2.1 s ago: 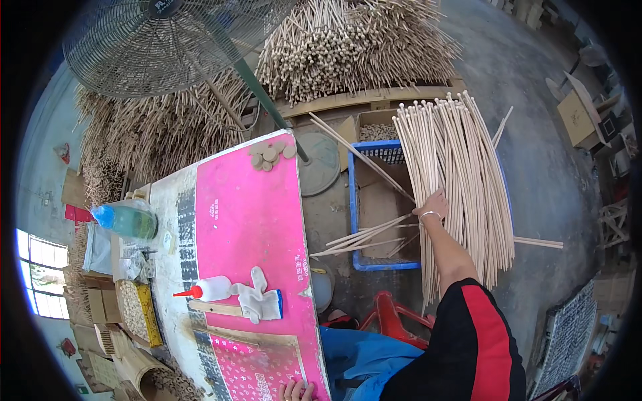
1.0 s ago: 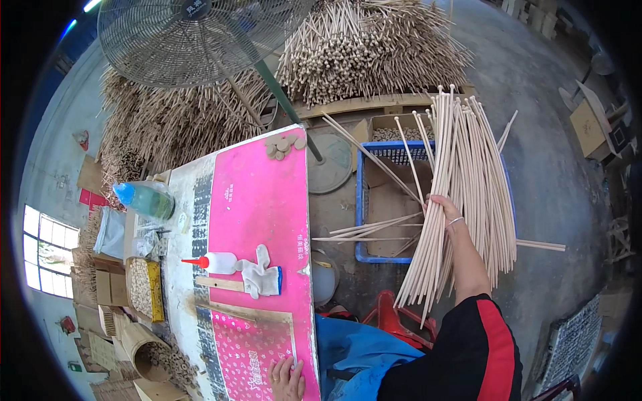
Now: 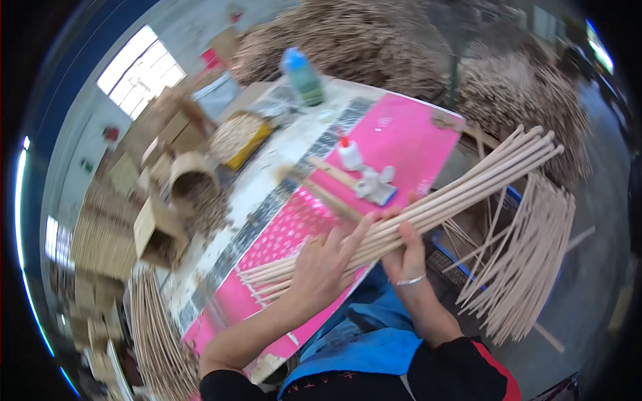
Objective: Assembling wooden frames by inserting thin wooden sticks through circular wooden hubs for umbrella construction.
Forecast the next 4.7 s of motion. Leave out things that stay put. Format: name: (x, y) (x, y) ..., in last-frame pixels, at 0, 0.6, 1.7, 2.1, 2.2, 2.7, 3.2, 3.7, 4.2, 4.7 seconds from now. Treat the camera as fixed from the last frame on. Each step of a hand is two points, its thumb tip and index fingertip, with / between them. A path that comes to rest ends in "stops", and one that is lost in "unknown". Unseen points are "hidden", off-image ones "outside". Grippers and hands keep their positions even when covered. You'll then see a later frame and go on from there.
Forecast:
large bundle of wooden sticks: (401, 225) (318, 285) (297, 301) (297, 306) stops
small bunch of wooden sticks: hidden hidden (279, 282) (275, 273) (266, 264) (300, 199) (307, 204) (305, 206) (306, 214) (313, 211)
handful of round wooden hubs: hidden hidden hidden hidden hidden hidden (239, 221) (229, 225) (225, 261) (223, 274)
left hand: (351, 269)/(368, 215) (251, 339)/(249, 308) (285, 322)/(270, 306) (289, 315)/(270, 298) (287, 314)/(268, 298) (255, 226)/(240, 212) (244, 225)/(243, 221) (242, 225)/(235, 222) (229, 256)/(224, 256) (214, 265)/(216, 260)
right hand: (404, 227)/(406, 194) (290, 329)/(282, 315) (294, 286)/(291, 277) (287, 279)/(286, 269) (278, 268)/(277, 259) (313, 215)/(319, 217) (318, 220)/(323, 221) (317, 224)/(324, 227) (321, 232)/(326, 231) (325, 224)/(327, 214)

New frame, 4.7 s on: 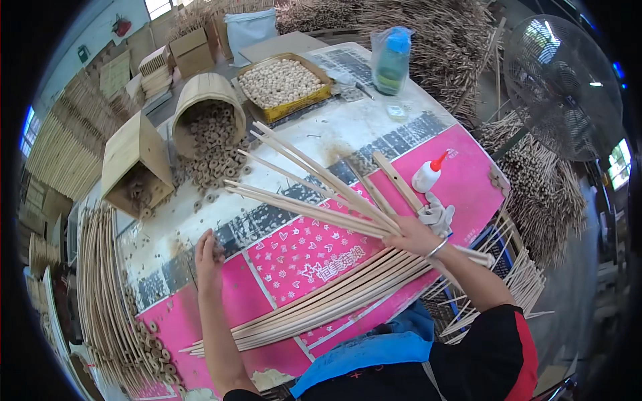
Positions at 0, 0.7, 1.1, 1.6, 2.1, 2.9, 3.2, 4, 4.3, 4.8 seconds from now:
small bunch of wooden sticks: (371, 221) (347, 238) (340, 237) (263, 220) (278, 223) (293, 235) (293, 233) (253, 209) (276, 229) (282, 233)
handful of round wooden hubs: (218, 252) (206, 249) (203, 255) (201, 260) (183, 267) (184, 268) (184, 271) (183, 276) (171, 267) (168, 270)
left hand: (209, 238)/(211, 230) (195, 238)/(198, 233) (196, 239)/(199, 232) (200, 246)/(201, 239) (169, 262)/(170, 252) (170, 258)/(178, 248) (171, 260)/(179, 251) (170, 267)/(172, 261) (156, 264)/(163, 258) (150, 264)/(160, 260)
right hand: (384, 241)/(384, 228) (378, 264)/(374, 259) (372, 260)/(369, 254) (281, 243)/(277, 235) (301, 243)/(290, 227) (321, 259)/(313, 245) (319, 257)/(310, 241) (263, 223)/(259, 211) (300, 245)/(298, 233) (311, 253)/(306, 238)

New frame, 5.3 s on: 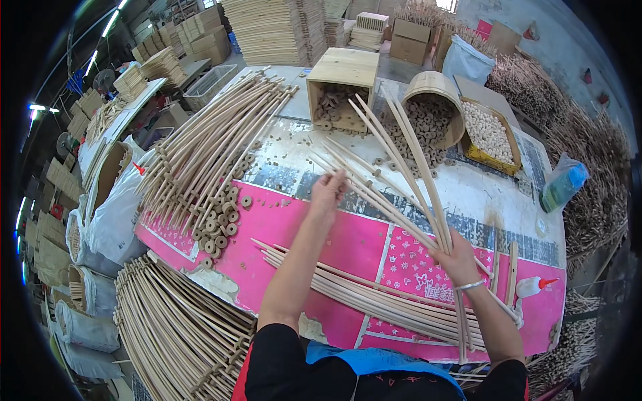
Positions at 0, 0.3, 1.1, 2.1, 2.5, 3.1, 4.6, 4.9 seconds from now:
small bunch of wooden sticks: (429, 226) (430, 207) (451, 228) (455, 202) (441, 248) (443, 258) (396, 203) (382, 261)
handful of round wooden hubs: (336, 187) (344, 197) (308, 184) (333, 201) (322, 178) (320, 183) hidden hidden
left hand: (342, 170)/(342, 176) (345, 179)/(348, 183) (305, 171)/(308, 166) (335, 188)/(338, 183) (314, 169)/(320, 164) (313, 168)/(319, 164) (348, 181)/(340, 176) (342, 179)/(336, 176)
right hand: (432, 252)/(439, 239) (422, 221)/(427, 212) (452, 257)/(456, 256) (449, 221)/(448, 219) (447, 281)/(446, 277) (448, 293)/(448, 292) (398, 217)/(395, 216) (400, 282)/(397, 273)

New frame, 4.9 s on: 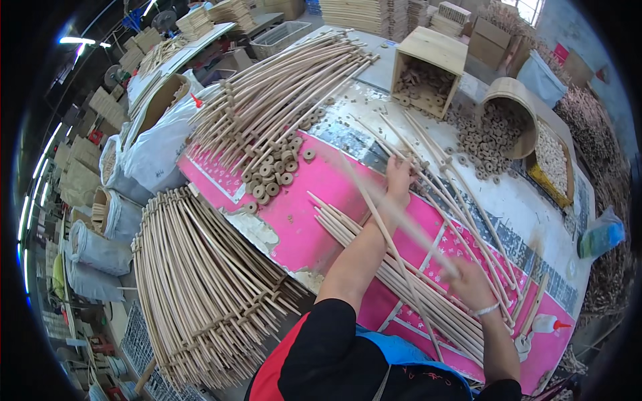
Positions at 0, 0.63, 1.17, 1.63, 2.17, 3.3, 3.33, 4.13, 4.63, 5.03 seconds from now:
small bunch of wooden sticks: (431, 251) (527, 228) (524, 262) (513, 256) (500, 247) (489, 206) (490, 207) (472, 230) (474, 210) (466, 233)
few round wooden hubs: hidden hidden (455, 156) (447, 142) (433, 141) (389, 158) (389, 156) (386, 145) (377, 158) (374, 144)
left hand: (411, 158)/(405, 153) (438, 154)/(436, 137) (451, 164)/(458, 158) (443, 139)/(448, 135) (431, 146)/(434, 137) (392, 147)/(397, 145) (389, 145)/(393, 141) (389, 135)/(394, 125) (385, 146)/(390, 150) (370, 134)/(381, 129)
right hand: (443, 277)/(442, 267) (524, 231)/(511, 227) (518, 278)/(509, 274) (505, 282)/(499, 276) (492, 282)/(487, 272) (488, 216)/(489, 209) (488, 221)/(487, 214) (481, 263)/(473, 255) (482, 224)/(487, 211) (481, 274)/(483, 257)

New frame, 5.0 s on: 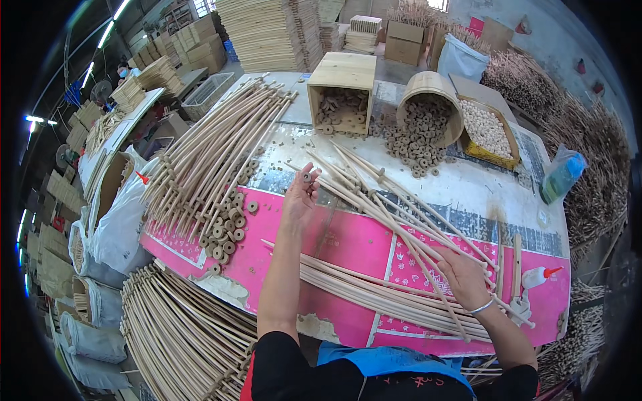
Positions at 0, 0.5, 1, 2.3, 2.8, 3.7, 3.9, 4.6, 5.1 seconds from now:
large bundle of wooden sticks: (381, 299) (381, 299) (381, 299) (381, 299) (397, 307) (387, 311) stops
small bunch of wooden sticks: (413, 233) (411, 232) (429, 239) (420, 225) (403, 208) stops
small bunch of wooden sticks: hidden hidden hidden hidden hidden (473, 225) (487, 215) (483, 219) (474, 227)
handful of round wooden hubs: hidden hidden hidden hidden hidden hidden (419, 149) (420, 150) (402, 158)
left hand: (300, 173)/(309, 165) (314, 176)/(323, 168) (387, 199)/(385, 183) (427, 224)/(445, 206) (414, 250)/(424, 222) (413, 204)/(415, 186) (427, 172)/(431, 152) (425, 159)/(423, 152) (398, 139)/(405, 146)
right hand: (441, 264)/(438, 248) (433, 267)/(428, 257) (389, 214)/(393, 205) (543, 276)/(558, 271) (432, 321)/(436, 305) (492, 297)/(495, 285) (500, 281)/(500, 271) (493, 281)/(492, 273) (491, 287)/(500, 272)

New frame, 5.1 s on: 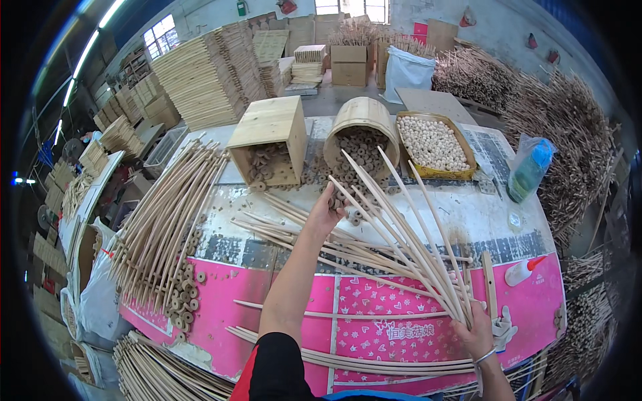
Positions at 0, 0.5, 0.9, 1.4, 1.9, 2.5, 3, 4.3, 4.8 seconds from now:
small bunch of wooden sticks: (426, 263) (409, 274) (384, 268) (360, 252) (352, 243) (361, 267) (362, 266) (374, 273) (373, 287)
handful of round wooden hubs: (336, 204) (289, 224) (263, 231) (291, 245) (247, 250) (242, 253) (240, 257) (245, 241) (242, 237)
left hand: (330, 183)/(339, 188) (290, 206)/(299, 204) (258, 213)/(266, 218) (291, 229)/(297, 231) (238, 233)/(251, 228) (237, 234)/(251, 231) (239, 237)/(251, 233) (238, 226)/(243, 229) (231, 222)/(243, 225)
right hand: (455, 323)/(465, 305) (453, 331)/(463, 316) (429, 328)/(439, 316) (394, 297)/(400, 283) (391, 291)/(399, 278) (409, 319)/(414, 306) (407, 317)/(412, 305) (417, 317)/(424, 308) (423, 330)/(427, 321)

